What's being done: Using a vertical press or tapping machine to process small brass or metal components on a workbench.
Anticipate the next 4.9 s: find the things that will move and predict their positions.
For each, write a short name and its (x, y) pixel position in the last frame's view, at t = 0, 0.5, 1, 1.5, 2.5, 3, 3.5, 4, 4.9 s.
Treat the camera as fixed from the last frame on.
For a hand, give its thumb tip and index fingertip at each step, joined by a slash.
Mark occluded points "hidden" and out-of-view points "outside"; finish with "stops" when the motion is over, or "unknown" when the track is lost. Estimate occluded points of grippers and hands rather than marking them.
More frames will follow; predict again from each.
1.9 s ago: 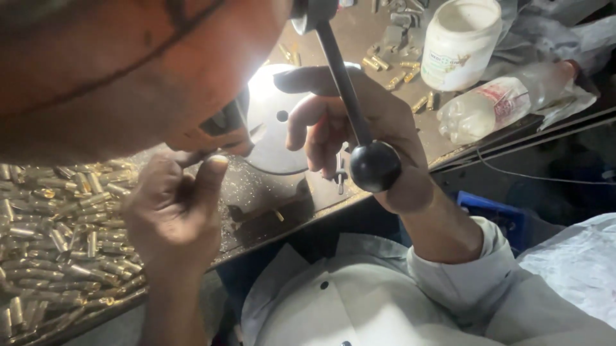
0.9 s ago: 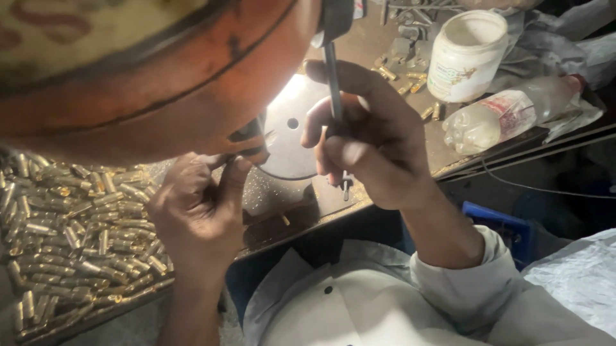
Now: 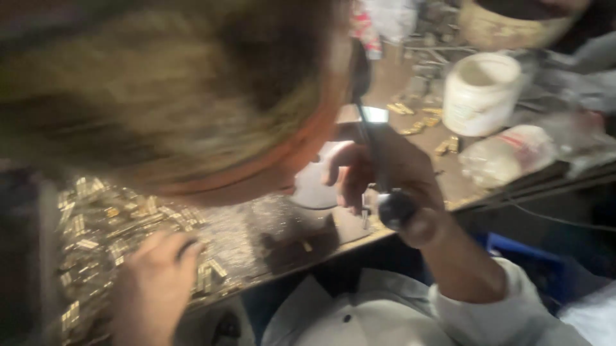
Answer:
press feed lever with black ball knob: (385, 183) (392, 188) (386, 192) (361, 182) (385, 197) (383, 198) (379, 199) (360, 180) (379, 203)
left hand: (198, 244)/(193, 237) (224, 223)/(218, 216) (263, 201)/(260, 197) (266, 206)/(265, 193) (188, 222)/(188, 207) (220, 212)/(219, 212) (263, 208)/(257, 203) (265, 210)/(263, 209) (179, 245)/(176, 232)
right hand: (430, 224)/(335, 134) (420, 233)/(352, 136) (414, 241)/(341, 147) (365, 206)/(349, 141) (420, 237)/(347, 154) (422, 239)/(346, 158) (411, 233)/(344, 153) (361, 196)/(346, 150) (422, 240)/(341, 167)

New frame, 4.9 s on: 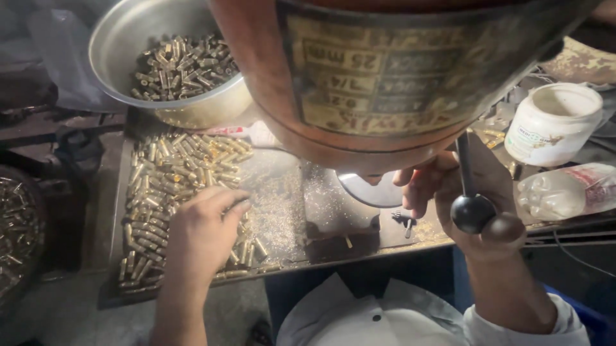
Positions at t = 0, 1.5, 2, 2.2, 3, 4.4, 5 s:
press feed lever with black ball knob: (469, 192) (451, 164) (477, 186) (473, 189) (475, 193) (480, 187) (474, 192)
left hand: (248, 204)/(245, 192) (341, 184)/(344, 175) (274, 171)/(275, 170) (249, 186)/(251, 180) (314, 190)/(311, 183) (261, 198)/(262, 189) (288, 239)/(276, 230)
right hand: (521, 230)/(425, 154) (451, 181)/(437, 140) (520, 221)/(439, 137) (512, 223)/(437, 140) (522, 225)/(436, 144) (515, 213)/(444, 142) (513, 229)/(441, 136)

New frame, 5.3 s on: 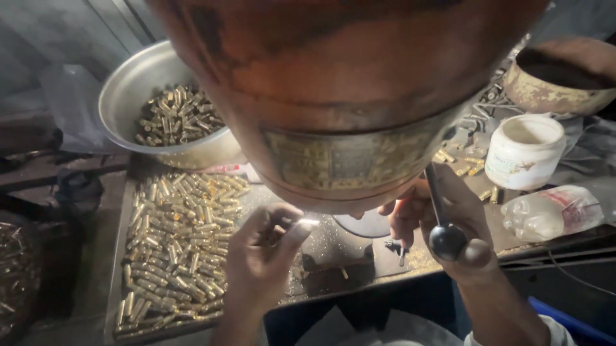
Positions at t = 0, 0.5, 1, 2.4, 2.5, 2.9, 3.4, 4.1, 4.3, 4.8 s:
press feed lever with black ball knob: (442, 221) (423, 214) (436, 224) (442, 224) (443, 224) (443, 225) (427, 216) (422, 221) (435, 221) (437, 218)
left hand: (306, 229)/(300, 224) (325, 219)/(320, 215) (321, 220)/(322, 211) (226, 255)/(230, 251) (227, 256)/(232, 251) (305, 229)/(301, 222) (324, 217)/(323, 208) (316, 218)/(315, 202) (276, 215)/(274, 209) (267, 191)/(273, 187)
right hand: (482, 251)/(407, 169) (440, 235)/(403, 177) (445, 236)/(407, 182) (483, 253)/(409, 177) (487, 252)/(408, 178) (485, 240)/(406, 177) (427, 250)/(394, 169) (425, 259)/(384, 207) (429, 262)/(376, 206) (456, 251)/(374, 197)

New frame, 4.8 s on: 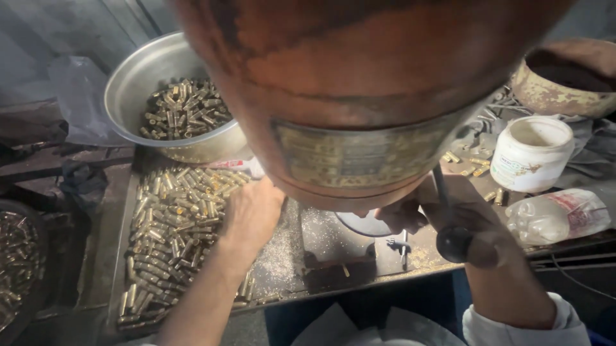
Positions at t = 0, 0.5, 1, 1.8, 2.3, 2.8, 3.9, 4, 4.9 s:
press feed lever with black ball knob: (449, 223) (448, 225) (425, 202) (446, 224) (458, 221) (459, 227) (437, 216) (435, 215) (459, 226)
left hand: (272, 190)/(278, 186) (313, 217)/(305, 226) (327, 217)/(322, 212) (311, 220)/(307, 218) (234, 223)/(239, 225) (285, 219)/(289, 211) (333, 218)/(329, 206) (332, 218)/(328, 206) (241, 219)/(240, 219)
right hand: (469, 259)/(383, 200) (504, 256)/(384, 203) (417, 232)/(394, 192) (475, 254)/(394, 206) (470, 247)/(384, 202) (531, 255)/(415, 195) (417, 227)/(399, 192) (419, 226)/(400, 194) (456, 248)/(398, 204)

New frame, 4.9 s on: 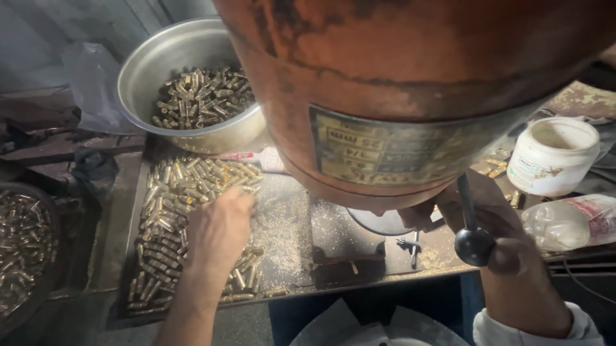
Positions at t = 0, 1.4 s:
press feed lever with black ball knob: (470, 226) (454, 229)
left hand: (248, 208)/(247, 208) (340, 215)/(335, 213)
right hand: (466, 247)/(408, 201) (473, 267)/(412, 203)

